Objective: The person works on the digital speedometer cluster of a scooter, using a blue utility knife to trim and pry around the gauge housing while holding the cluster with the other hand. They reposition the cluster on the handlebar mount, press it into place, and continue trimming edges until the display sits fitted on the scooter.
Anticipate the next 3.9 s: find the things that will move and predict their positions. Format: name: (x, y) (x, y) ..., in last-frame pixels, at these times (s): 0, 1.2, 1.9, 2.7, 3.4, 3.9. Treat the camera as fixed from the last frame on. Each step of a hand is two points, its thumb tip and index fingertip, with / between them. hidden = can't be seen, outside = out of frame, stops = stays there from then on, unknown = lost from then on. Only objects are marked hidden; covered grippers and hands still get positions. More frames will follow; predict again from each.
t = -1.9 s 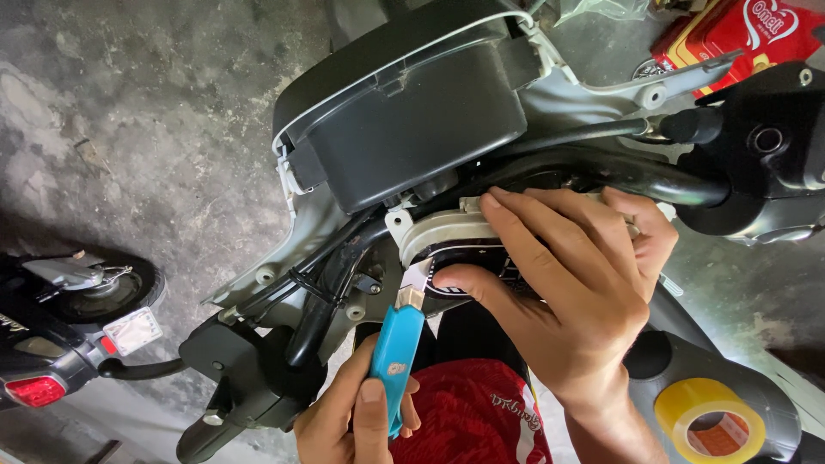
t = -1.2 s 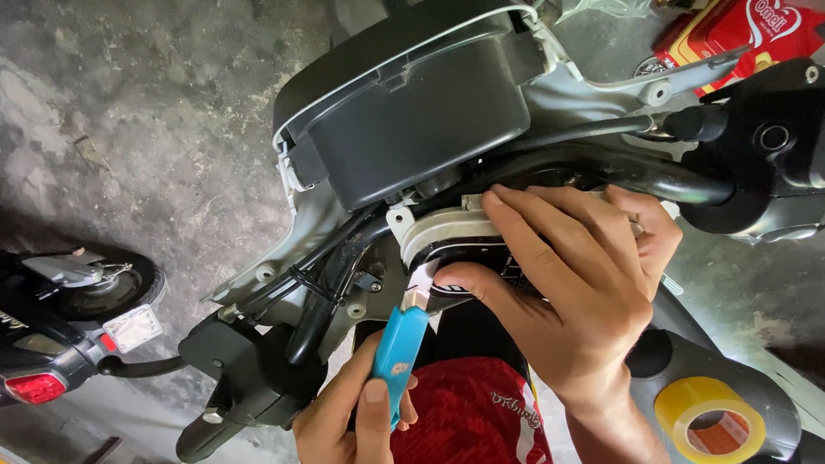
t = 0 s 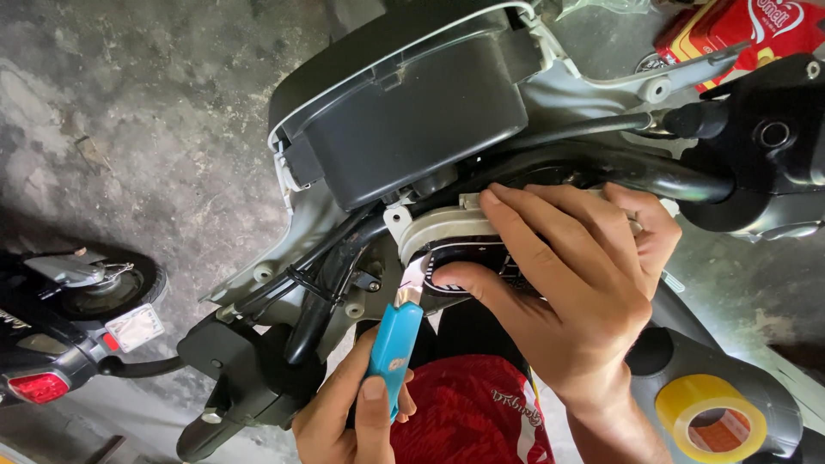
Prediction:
blue utility knife: (394, 347) hidden (341, 279) (337, 282) stops
digital speedometer cluster: (516, 250) (513, 253) (530, 262) (529, 267) stops
right hand: (436, 270)/(490, 205) (425, 299)/(494, 204) (419, 273)/(502, 204) (412, 268)/(496, 206) (409, 283)/(497, 201) (411, 285)/(497, 201)

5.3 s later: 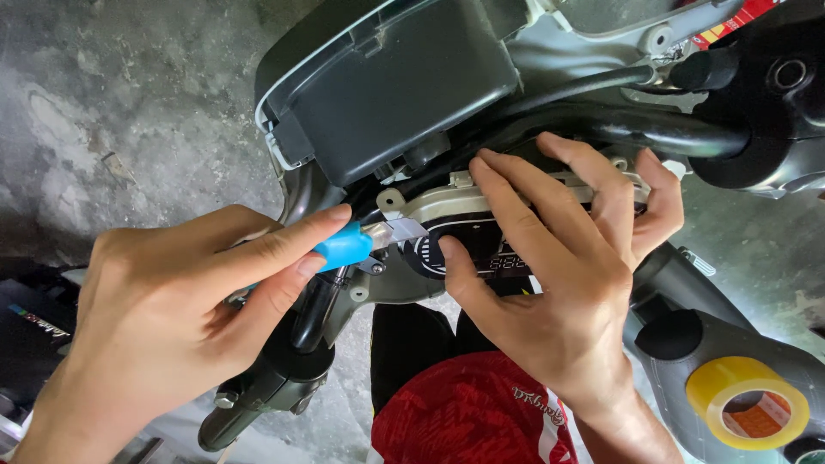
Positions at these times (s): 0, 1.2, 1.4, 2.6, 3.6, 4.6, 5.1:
blue utility knife: (333, 251) (338, 253) (337, 255) (316, 309) (293, 255) (315, 322) (443, 265)
digital speedometer cluster: (518, 233) (520, 234) (518, 236) (514, 236) (515, 236) (521, 241) (539, 245)
left hand: (309, 261)/(339, 209) (312, 264)/(343, 214) (320, 275)/(347, 223) (312, 337)/(309, 274) (266, 286)/(325, 247) (333, 335)/(328, 249) (446, 264)/(436, 240)
right hand: (450, 244)/(481, 171) (451, 243)/(484, 170) (451, 242)/(482, 170) (446, 244)/(477, 174) (441, 239)/(471, 167) (469, 231)/(479, 176) (494, 240)/(499, 179)

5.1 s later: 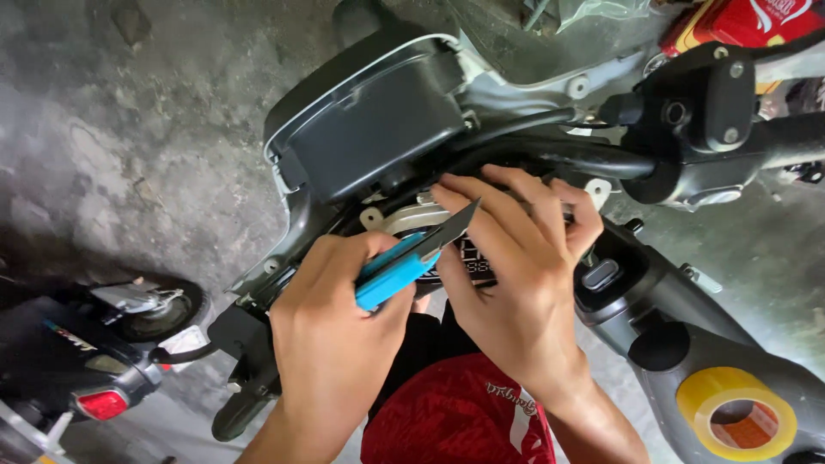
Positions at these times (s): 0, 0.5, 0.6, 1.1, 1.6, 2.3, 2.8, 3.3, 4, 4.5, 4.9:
blue utility knife: (400, 268) (414, 261) (415, 262) (425, 299) (413, 331) (396, 298) (414, 274) (429, 294) (396, 356) (275, 276) (279, 252)
digital speedometer cluster: (480, 251) (486, 245) (487, 243) (488, 241) (481, 243) (476, 248) (482, 249) (486, 251) (473, 252) (462, 245) (461, 240)
left hand: (404, 268)/(392, 246) (422, 257)/(395, 243) (423, 255)/(397, 243) (421, 263)/(402, 248) (401, 300)/(400, 253) (394, 287)/(381, 260) (423, 263)/(390, 263) (420, 274)/(397, 263) (363, 342)/(392, 270) (311, 300)/(273, 250) (307, 274)/(278, 222)
right hand: (445, 248)/(443, 195) (447, 239)/(450, 188) (447, 237)/(449, 187) (437, 231)/(448, 188) (428, 241)/(443, 194) (426, 238)/(440, 195) (438, 250)/(439, 195) (427, 237)/(445, 195) (413, 254)/(436, 196) (410, 250)/(426, 193) (408, 249)/(425, 188)

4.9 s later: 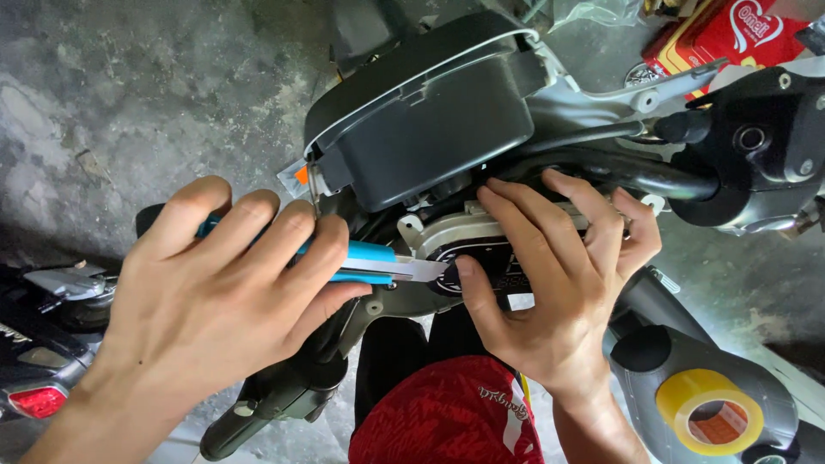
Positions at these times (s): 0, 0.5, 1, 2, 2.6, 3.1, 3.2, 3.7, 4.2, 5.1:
blue utility knife: (325, 256) (329, 253) (334, 250) (340, 244) (346, 240) (349, 283) (400, 263) (436, 254) (432, 253) outside
digital speedometer cluster: (525, 250) (523, 252) (523, 254) (524, 253) (525, 252) (516, 251) (515, 255) (515, 261) (522, 257) (547, 254)
left hand: (353, 281)/(326, 224) (350, 273)/(325, 212) (357, 270)/(335, 209) (366, 266)/(333, 203) (372, 263)/(333, 198) (389, 285)/(354, 257) (425, 272)/(399, 247) (451, 267)/(434, 276) (443, 285)/(417, 291) outside
right hand: (462, 256)/(489, 194) (463, 257)/(487, 195) (462, 260)/(488, 195) (464, 264)/(491, 196) (465, 265)/(491, 196) (502, 296)/(521, 213) (516, 299)/(538, 220) (534, 310)/(547, 252) (552, 315)/(558, 276) outside

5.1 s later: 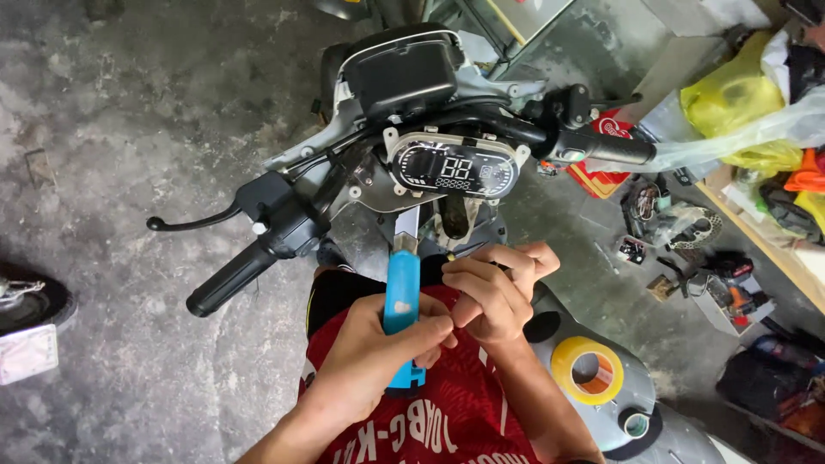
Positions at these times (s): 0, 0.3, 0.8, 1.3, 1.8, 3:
blue utility knife: (402, 299) (409, 307) (428, 305) (400, 339) (359, 355) (281, 235)
left hand: (441, 323)/(446, 323) (448, 336)/(449, 331) (454, 333)/(453, 323) (422, 350)/(419, 346) (385, 362)/(382, 354) (313, 239)/(311, 248)
right hand: (438, 303)/(454, 273) (443, 308)/(458, 279) (501, 341)/(499, 336) (635, 401)/(637, 401) (423, 377)/(423, 361) (454, 348)/(446, 334)

